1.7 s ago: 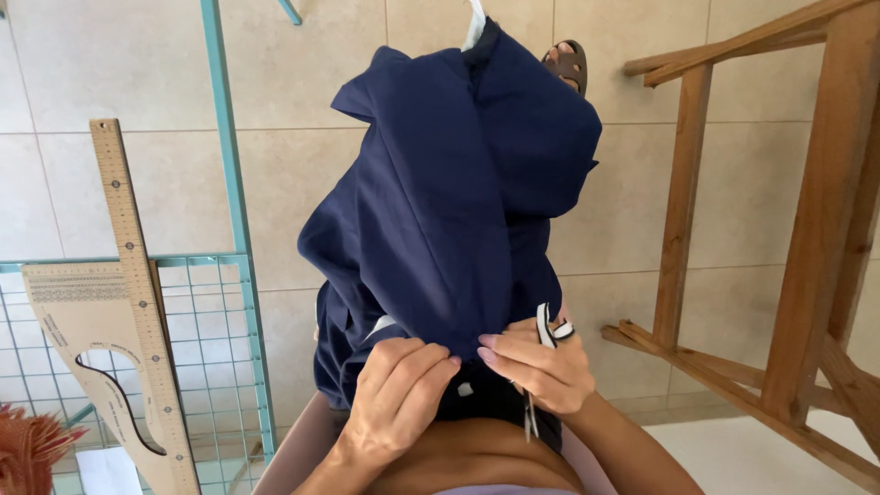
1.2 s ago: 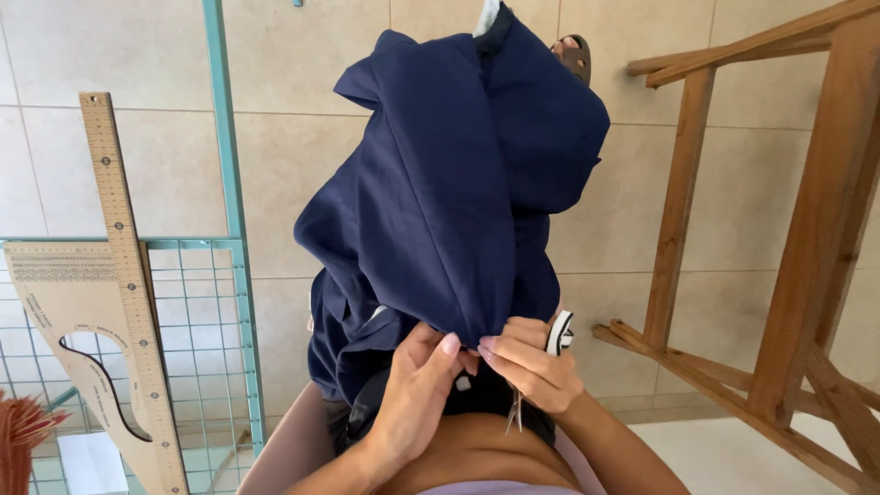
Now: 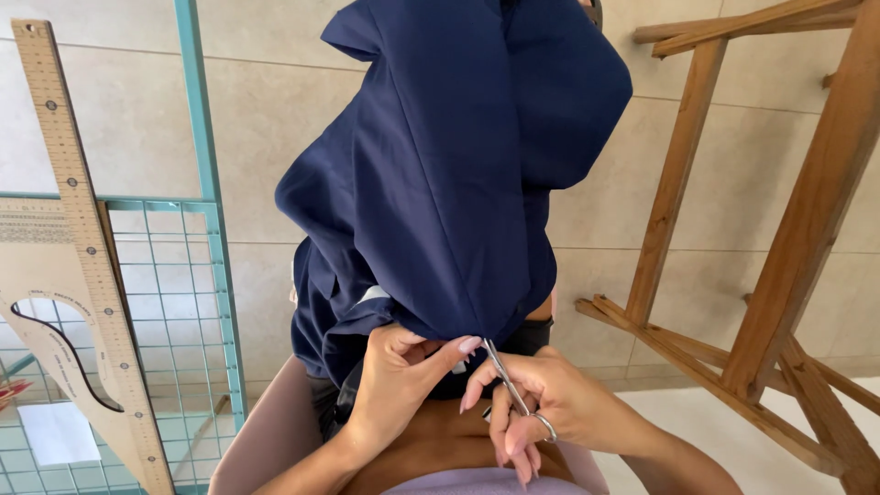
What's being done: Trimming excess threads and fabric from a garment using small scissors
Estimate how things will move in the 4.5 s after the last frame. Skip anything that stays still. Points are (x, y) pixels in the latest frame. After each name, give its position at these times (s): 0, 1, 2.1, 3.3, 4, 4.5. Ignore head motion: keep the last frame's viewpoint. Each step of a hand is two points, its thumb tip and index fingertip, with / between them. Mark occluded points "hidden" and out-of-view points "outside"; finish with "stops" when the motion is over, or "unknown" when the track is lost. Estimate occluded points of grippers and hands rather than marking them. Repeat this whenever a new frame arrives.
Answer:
navy blue garment: (447, 172) (447, 175) (447, 172) (441, 174) (450, 160) (452, 127)
small metal scissors with ribbon: (513, 388) (510, 382) (541, 332) (557, 358) (514, 348) (534, 263)
left hand: (473, 342)/(453, 368) (474, 341)/(466, 359) (469, 337)/(461, 350) (460, 327)/(462, 264) outside outside
right hand: (489, 440)/(472, 407) (484, 433)/(477, 408) (497, 337)/(494, 315) (533, 330)/(521, 319) (484, 340)/(477, 332) (507, 232)/(509, 235)

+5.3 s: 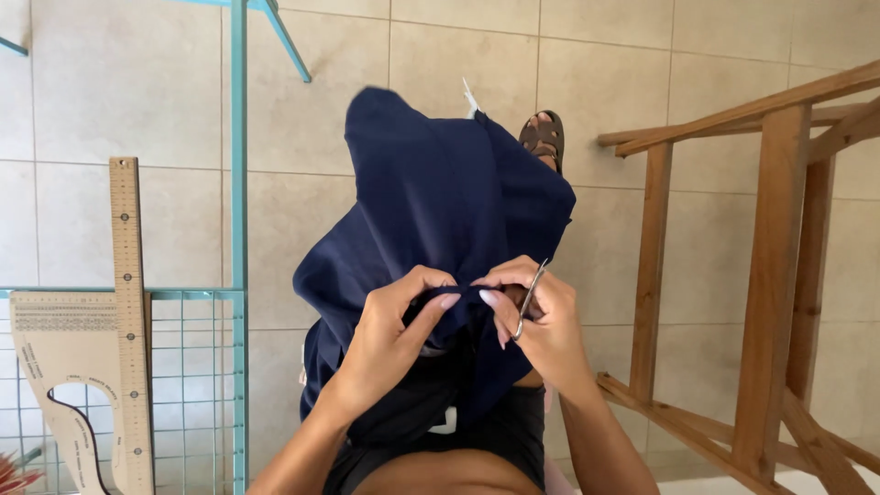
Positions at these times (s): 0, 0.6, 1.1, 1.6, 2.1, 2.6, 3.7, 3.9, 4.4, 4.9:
navy blue garment: (433, 241) (440, 247) (444, 254) (444, 253) (446, 254) (446, 254) (439, 256) stops
small metal scissors with ribbon: (529, 296) (535, 293) (528, 319) (529, 330) (541, 324) (522, 344) (538, 389) (530, 389) (566, 393) (510, 411)
left hand: (451, 296)/(461, 296) (470, 319)/(471, 315) (455, 316)/(465, 308) (471, 333)/(468, 315) (458, 319)/(467, 319) (457, 318)/(472, 316) (503, 412)/(502, 383) (472, 350)/(479, 378) (479, 358)/(480, 361) (481, 374)/(480, 370)
right hand: (485, 292)/(481, 290) (487, 289)/(483, 295) (482, 317)/(486, 311) (477, 324)/(482, 316) (488, 315)/(483, 315) (489, 319)/(482, 306) (506, 351)/(501, 355) (494, 351)/(496, 359) (552, 436)/(510, 360) (480, 449)/(484, 426)

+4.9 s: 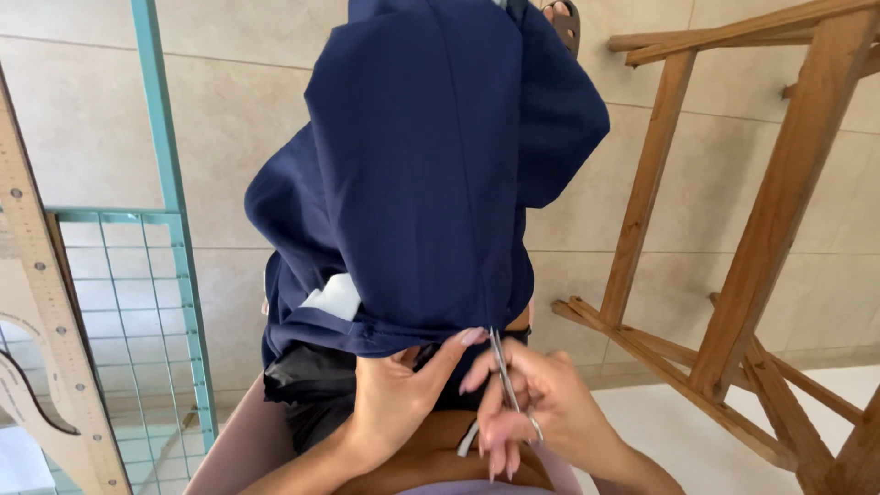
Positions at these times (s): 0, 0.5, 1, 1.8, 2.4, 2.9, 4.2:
small metal scissors with ribbon: (507, 381) (508, 378) (513, 378) (504, 372) (506, 371) (544, 376) (529, 367)
left hand: (474, 334)/(472, 329) (476, 333)/(473, 339) (477, 336)/(467, 338) (473, 335)/(469, 344) (472, 333)/(467, 346) (475, 333)/(462, 320) (475, 312)/(478, 320)
right hand: (470, 427)/(475, 395) (475, 417)/(474, 387) (485, 415)/(481, 385) (471, 411)/(477, 383) (466, 395)/(475, 373) (493, 357)/(506, 348) (501, 308)/(508, 317)

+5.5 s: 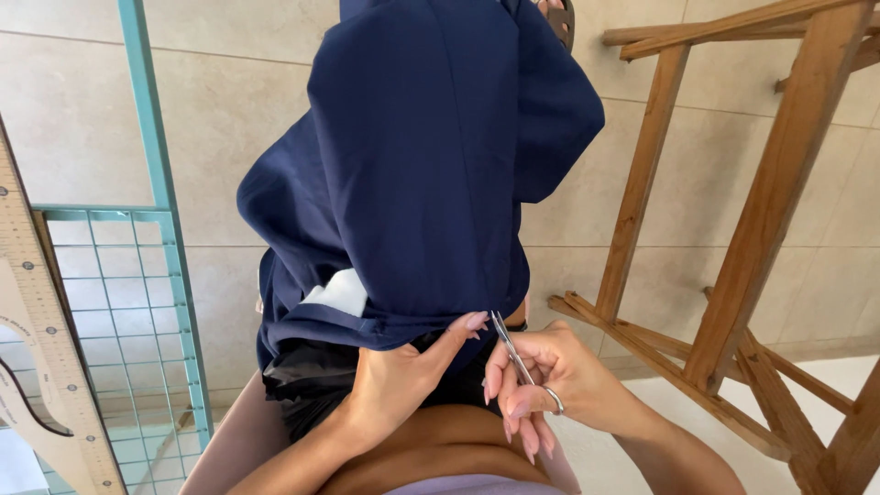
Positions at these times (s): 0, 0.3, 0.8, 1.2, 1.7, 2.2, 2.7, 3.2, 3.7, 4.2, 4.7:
small metal scissors with ribbon: (518, 360) (515, 356) (511, 355) (509, 353) (510, 351) (510, 346) (510, 346) (506, 344) (509, 338) (516, 335) (526, 289)
left hand: (476, 311)/(475, 314) (476, 309)/(458, 333) (466, 313)/(451, 339) (467, 312)/(453, 329) (467, 318)/(444, 350) (460, 331)/(472, 321) (458, 330)/(471, 318) (458, 333)/(470, 320) (461, 328)/(448, 336) (454, 335)/(471, 320) (458, 326)/(461, 320)
right hand: (497, 404)/(496, 393) (490, 392)/(486, 386) (471, 381)/(480, 371) (475, 389)/(483, 383) (474, 383)/(484, 381) (488, 374)/(493, 385) (473, 377)/(489, 381) (476, 370)/(494, 379) (481, 372)/(494, 377) (488, 365)/(498, 373) (548, 299)/(550, 296)

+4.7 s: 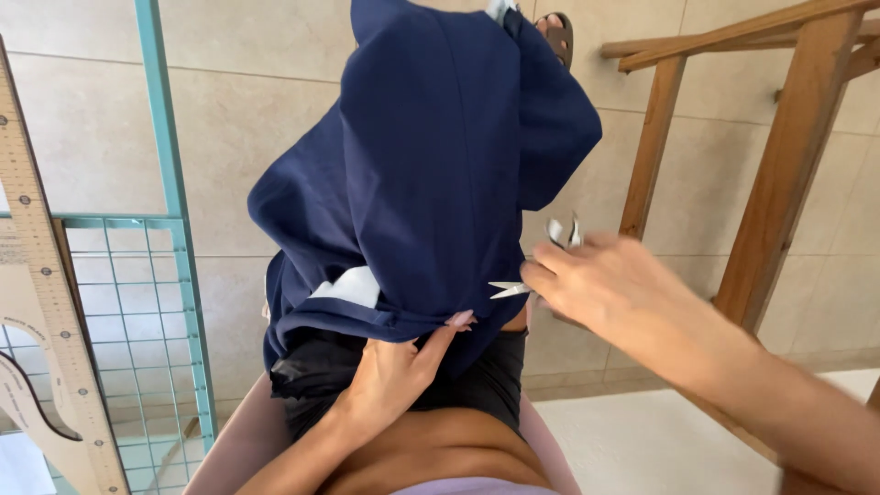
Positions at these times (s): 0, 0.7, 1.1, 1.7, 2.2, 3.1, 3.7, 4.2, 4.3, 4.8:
small metal scissors with ribbon: (527, 286) (486, 271) (462, 252) (471, 251) (461, 254) (480, 255) (478, 307) (484, 299) (501, 299) (506, 332)
left hand: (461, 321)/(464, 316) (443, 327)/(414, 353) (440, 318)/(434, 309) (441, 307)/(442, 307) (437, 307)/(439, 314) (443, 307)/(433, 331) (440, 288)/(413, 321) (441, 293)/(437, 257) (436, 291)/(434, 257) (466, 286)/(438, 259)
right hand: (548, 295)/(550, 292) (528, 233)/(569, 279) (488, 268)/(531, 292) (495, 280)/(530, 327) (492, 285)/(526, 329) (507, 282)/(538, 327) (443, 308)/(473, 299) (466, 294)/(470, 278) (478, 286)/(481, 276) (474, 315)/(473, 305)

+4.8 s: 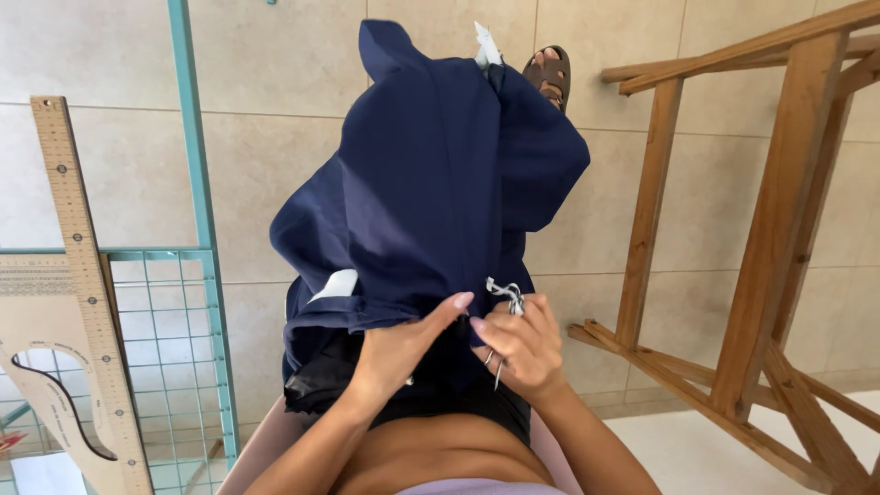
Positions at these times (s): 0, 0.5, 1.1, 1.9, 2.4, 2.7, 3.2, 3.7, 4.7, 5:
navy blue garment: (424, 199) (428, 201) (434, 199) (435, 206) (438, 212) (435, 213) (432, 210) (428, 227) (434, 215) (435, 220)
small metal scissors with ribbon: (502, 351) (490, 361) (489, 337) (495, 342) (498, 358) (497, 361) (534, 195) (530, 260) (464, 386) (456, 403)
left hand: (466, 309)/(441, 284) (455, 304)/(465, 300) (457, 308)/(459, 313) (437, 345)/(458, 318) (447, 367)/(463, 352) (458, 355)/(454, 359) (333, 295)/(351, 317) (379, 306)/(356, 285) (428, 358)/(422, 359) (429, 362)/(427, 357)
right hand: (472, 336)/(471, 326) (461, 388)/(463, 378) (459, 358)/(454, 355) (467, 362)/(464, 365) (472, 382)/(470, 387) (470, 388)/(475, 392) (499, 190)/(516, 168) (489, 252)/(506, 262) (438, 422)/(434, 411) (430, 431)/(434, 433)

